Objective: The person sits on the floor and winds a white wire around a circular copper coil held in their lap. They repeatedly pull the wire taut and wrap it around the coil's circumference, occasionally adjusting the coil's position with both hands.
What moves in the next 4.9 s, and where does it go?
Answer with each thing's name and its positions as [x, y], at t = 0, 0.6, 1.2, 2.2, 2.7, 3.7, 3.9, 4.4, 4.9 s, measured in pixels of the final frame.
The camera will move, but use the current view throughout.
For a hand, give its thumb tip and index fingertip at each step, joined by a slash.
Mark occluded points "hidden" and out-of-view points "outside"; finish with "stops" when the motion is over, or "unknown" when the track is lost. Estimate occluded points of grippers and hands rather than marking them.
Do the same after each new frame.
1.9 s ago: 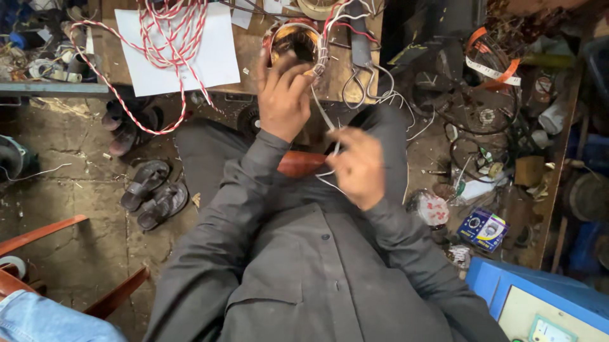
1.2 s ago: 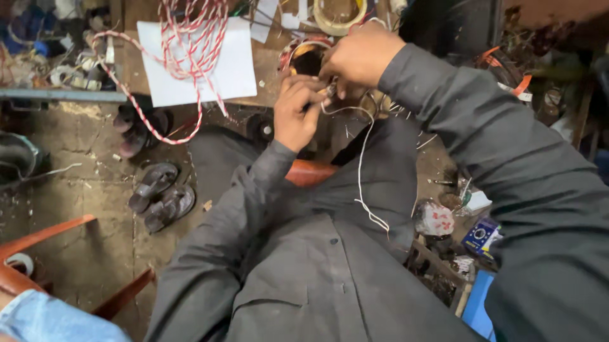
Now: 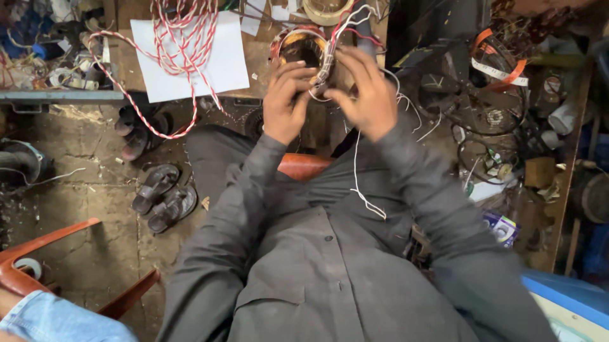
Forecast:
white lacing wire: [358, 143] [361, 125] [330, 138] [441, 140] [435, 157] [320, 125] [320, 126] [339, 151] [314, 107]
left hand: [310, 91]/[306, 90] [305, 94]/[311, 89] [307, 92]/[310, 88] [305, 94]/[308, 89] [308, 97]/[303, 91] [308, 120]/[316, 109] [310, 123]/[317, 110] [306, 105]/[301, 107] [309, 116]/[304, 116]
right hand: [323, 98]/[335, 59] [331, 136]/[332, 131] [325, 156]/[325, 156] [571, 205]/[572, 208] [597, 197]/[600, 188] [326, 113]/[322, 109] [324, 116]/[318, 112] [378, 94]/[378, 83] [335, 75]/[330, 66]

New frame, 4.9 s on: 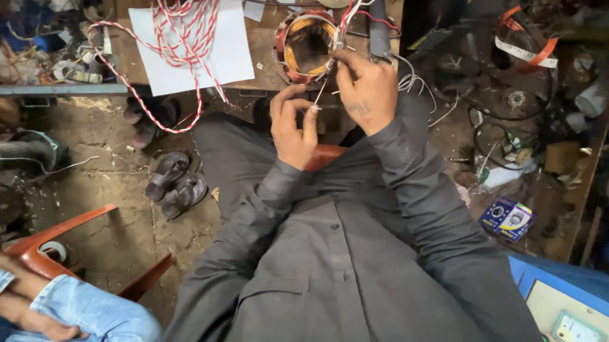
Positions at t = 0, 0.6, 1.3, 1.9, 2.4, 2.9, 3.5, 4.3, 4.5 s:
white lacing wire: [319, 97] [321, 96] [324, 99] [328, 91] [315, 105] [339, 159] [331, 140] [303, 123] [302, 129]
left hand: [313, 106]/[308, 107] [314, 108]/[310, 107] [319, 114]/[318, 108] [330, 101]/[324, 98] [306, 71]/[302, 75] [298, 76]/[296, 80] [308, 103]/[304, 101] [276, 107]/[287, 103] [265, 107]/[281, 114]
right hand: [342, 62]/[336, 52] [331, 61]/[327, 58] [339, 74]/[339, 48] [318, 139]/[321, 124] [315, 145]/[324, 148] [402, 228]/[417, 223] [323, 91]/[313, 79] [309, 87]/[305, 63] [306, 77]/[305, 60]

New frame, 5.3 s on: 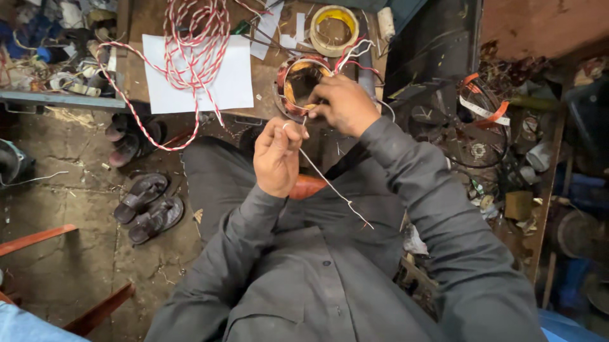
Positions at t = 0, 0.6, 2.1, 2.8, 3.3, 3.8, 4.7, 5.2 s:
circular copper coil (motor stator): [305, 85] [301, 82] [302, 85] [307, 82] [307, 79] [310, 76] [310, 76] [315, 72]
white lacing wire: [304, 154] [289, 159] [317, 170] [326, 177] [313, 133] [317, 128] [326, 129] [342, 148]
left hand: [277, 131]/[293, 136] [265, 130]/[279, 142] [294, 123]/[302, 100] [294, 126]/[310, 107] [289, 121]/[311, 102] [296, 118]/[311, 100] [300, 108]/[312, 102] [315, 102]/[321, 95]
right hand: [312, 114]/[316, 102] [323, 109]/[308, 88] [306, 129]/[308, 126] [308, 128]/[310, 128] [310, 132]/[308, 128] [315, 130]/[312, 126] [335, 134]/[322, 145] [357, 180]/[346, 183]

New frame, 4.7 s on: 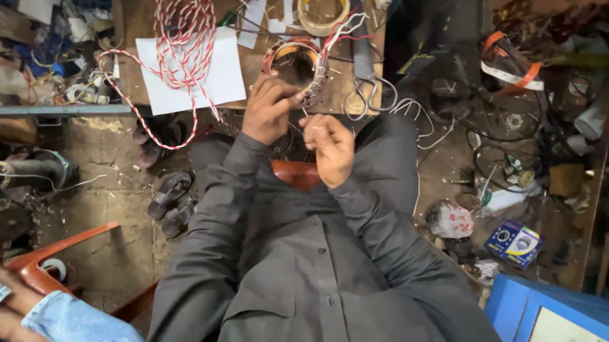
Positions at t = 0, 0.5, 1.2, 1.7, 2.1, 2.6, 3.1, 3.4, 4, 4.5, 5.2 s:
white lacing wire: [310, 123] [334, 141] [410, 151] [468, 160] [464, 185] [321, 147] [315, 138] [319, 144] [318, 133] stops
left hand: [290, 104]/[300, 97] [303, 97]/[306, 88] [313, 108]/[321, 95] [314, 109]/[319, 99] [320, 110]/[315, 106] [300, 132]/[301, 131] [308, 140]/[309, 133] [313, 139]/[310, 138] [319, 146]/[316, 142] stops
right hand: [319, 128]/[310, 140] [352, 173]/[342, 176] [489, 192]/[494, 192] outside unknown

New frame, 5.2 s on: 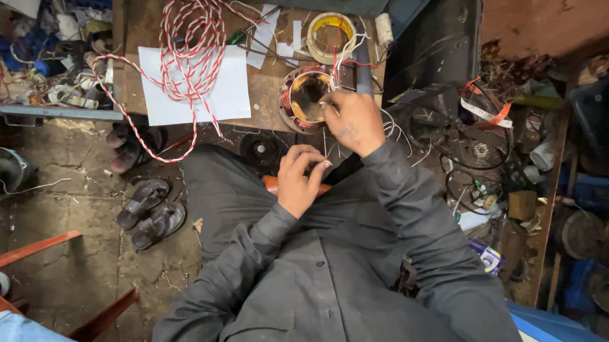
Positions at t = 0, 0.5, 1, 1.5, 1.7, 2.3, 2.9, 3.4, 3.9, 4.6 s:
white lacing wire: [325, 148] [326, 148] [327, 148] [326, 148] [327, 147] [326, 146] [326, 144] [326, 145] [336, 121] [292, 192]
right hand: [325, 101]/[324, 97] [328, 106]/[326, 101] [326, 112]/[326, 109] [324, 105]/[326, 101] [322, 97]/[324, 92] [322, 112]/[323, 109] [324, 112]/[325, 108] [331, 119]/[331, 100] [325, 132]/[333, 129] [311, 304]/[314, 299]

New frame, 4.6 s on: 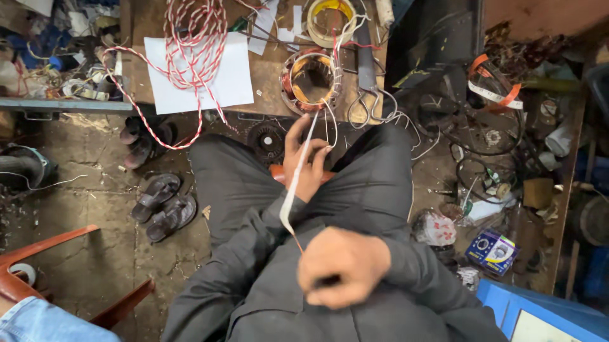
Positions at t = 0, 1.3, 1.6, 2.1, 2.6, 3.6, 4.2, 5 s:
white lacing wire: [297, 176] [332, 110] [334, 108] [316, 82] [321, 81] [308, 118] [314, 160] [289, 153]
left hand: [326, 149]/[325, 145] [326, 109]/[321, 106] [327, 110]/[321, 105] [326, 109]/[314, 87] [323, 92]/[317, 92] [297, 125]/[284, 120] [323, 203]/[323, 191] [249, 172]/[237, 152]
right hand: [317, 281]/[320, 276] [356, 130]/[346, 127] [360, 122]/[352, 121] [316, 49]/[314, 56] [325, 56]/[326, 57] [326, 108]/[334, 94] [321, 113]/[336, 106] [321, 133]/[306, 126]

